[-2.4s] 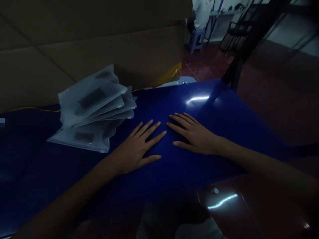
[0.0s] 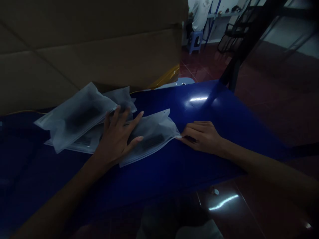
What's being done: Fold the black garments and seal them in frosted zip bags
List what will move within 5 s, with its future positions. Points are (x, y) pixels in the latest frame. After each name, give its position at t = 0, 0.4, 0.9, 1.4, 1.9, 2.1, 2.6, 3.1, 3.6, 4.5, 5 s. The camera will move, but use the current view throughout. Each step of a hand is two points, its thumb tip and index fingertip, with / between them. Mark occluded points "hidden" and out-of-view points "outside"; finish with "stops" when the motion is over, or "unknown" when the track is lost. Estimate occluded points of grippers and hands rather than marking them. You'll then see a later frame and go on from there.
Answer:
frosted zip bag: (147, 136) (159, 128) (161, 125) (161, 126) (163, 122) (167, 118) (165, 117) (172, 120) (171, 125) (163, 121) (161, 112)
black garment: (148, 138) (160, 133) (161, 130) (161, 132) (163, 125) (167, 122) (166, 121) (170, 127) (169, 140) (172, 158) (169, 150)
left hand: (142, 135)/(143, 113) (149, 144)/(164, 139) (157, 146)/(167, 144) (164, 153)/(170, 155) (145, 134)/(154, 134) (140, 131)/(146, 131) (150, 142)/(155, 135) (156, 149)/(168, 133) (150, 145)/(171, 135) (148, 137)/(152, 124) (150, 138)/(155, 126)
right hand: (180, 134)/(184, 139) (187, 130)/(192, 137) (177, 148)/(179, 151) (172, 157)/(177, 160) (185, 137)/(190, 140) (191, 130)/(193, 131) (190, 129)/(191, 126) (179, 137)/(166, 130) (176, 142)/(172, 140) (187, 173)/(181, 169) (180, 172)/(171, 159)

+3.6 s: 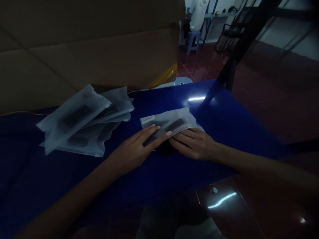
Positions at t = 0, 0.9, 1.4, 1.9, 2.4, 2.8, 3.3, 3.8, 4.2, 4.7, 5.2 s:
frosted zip bag: (168, 125) (161, 121) (159, 111) (157, 99) stops
black garment: (167, 139) (170, 157) (166, 149) (165, 145) (166, 142) (170, 134) (163, 134) (164, 131) (163, 129) (159, 132) (159, 139)
left hand: (149, 145)/(169, 135) (146, 137)/(150, 124) (148, 138)/(153, 126) (151, 126)/(155, 112) (158, 151)/(152, 114) (140, 147)/(166, 142) (150, 146)/(156, 133) (140, 139)/(140, 134) (131, 135)/(139, 121) (135, 132)/(137, 127) (144, 160)/(148, 158)
right hand: (174, 141)/(170, 140) (185, 172)/(179, 168) (178, 171)/(169, 158) (177, 155)/(164, 146) (168, 134)/(165, 135) (182, 114)/(179, 104) (166, 146)/(160, 128) (194, 115)/(187, 102) (198, 113)/(189, 103) (180, 125)/(175, 117) (183, 129)/(172, 120)

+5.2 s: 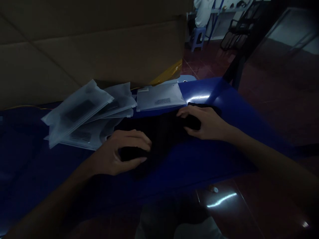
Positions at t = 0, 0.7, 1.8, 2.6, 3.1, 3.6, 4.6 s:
black garment: (162, 136) (164, 133) (168, 145) (170, 147) (171, 147) (171, 147) (169, 145)
left hand: (147, 156)/(151, 155) (143, 134)/(147, 129) (156, 162)/(162, 134) (154, 174)/(162, 133) (160, 158)/(165, 131) (161, 158)/(162, 130) (162, 171)/(179, 155)
right hand: (186, 127)/(176, 118) (190, 118)/(185, 120) (194, 152)/(187, 151) (190, 126)/(191, 126) (179, 125)/(174, 118) (179, 135)/(168, 118) (180, 128)/(172, 114)

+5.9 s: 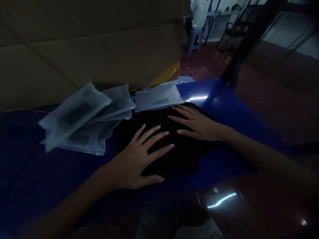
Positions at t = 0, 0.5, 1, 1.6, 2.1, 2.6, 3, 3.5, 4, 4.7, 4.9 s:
black garment: (168, 143) (168, 143) (167, 141) (164, 146) (163, 138) (164, 140) (165, 139) (168, 144) (168, 135) (168, 132) (168, 132)
left hand: (164, 181)/(175, 146) (164, 182)/(175, 148) (163, 172)/(169, 147) (139, 200)/(134, 192) (127, 122)/(138, 127) (133, 137)/(143, 135) (127, 135)/(140, 122) (142, 137)/(151, 125) (150, 151)/(157, 130) (151, 154)/(160, 133) (149, 153)/(159, 133)

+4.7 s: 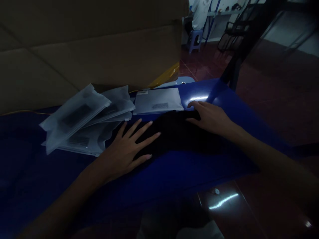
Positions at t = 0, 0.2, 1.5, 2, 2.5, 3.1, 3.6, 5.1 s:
black garment: (168, 133) (168, 133) (172, 150) (160, 148) (159, 146) (165, 136) (167, 135) (164, 140)
left hand: (150, 155)/(160, 134) (149, 154)/(159, 134) (161, 166)/(162, 127) (147, 147)/(158, 123) (149, 143)/(149, 121) (156, 157)/(165, 135) (158, 158)/(166, 135) (159, 156)/(162, 129)
right hand: (187, 118)/(188, 108) (187, 118)/(192, 112) (180, 125)/(168, 118) (170, 157)/(155, 141) (169, 152)/(160, 129) (174, 139)/(165, 121) (175, 128)/(177, 108) (169, 164)/(167, 143)

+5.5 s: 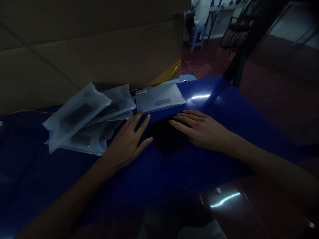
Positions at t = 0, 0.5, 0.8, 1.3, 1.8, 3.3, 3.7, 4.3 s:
frosted zip bag: (159, 98) (159, 98) (159, 101) (161, 110) (161, 112) (163, 117) (163, 119) (163, 122)
black garment: (169, 135) (168, 149) (168, 150) (167, 152) (166, 152) (169, 140) (169, 142) (167, 137)
left hand: (153, 139)/(151, 115) (150, 137)/(151, 114) (150, 138)/(153, 116) (143, 130)/(148, 122) (142, 132)/(150, 128) (151, 139)/(156, 136) (153, 141)/(158, 141) (157, 143)/(159, 145)
right hand: (185, 130)/(169, 122) (178, 145)/(166, 143) (178, 144)/(165, 143) (178, 148)/(165, 148) (176, 148)/(164, 148) (183, 127)/(169, 122) (179, 136)/(164, 128) (178, 136)/(168, 128)

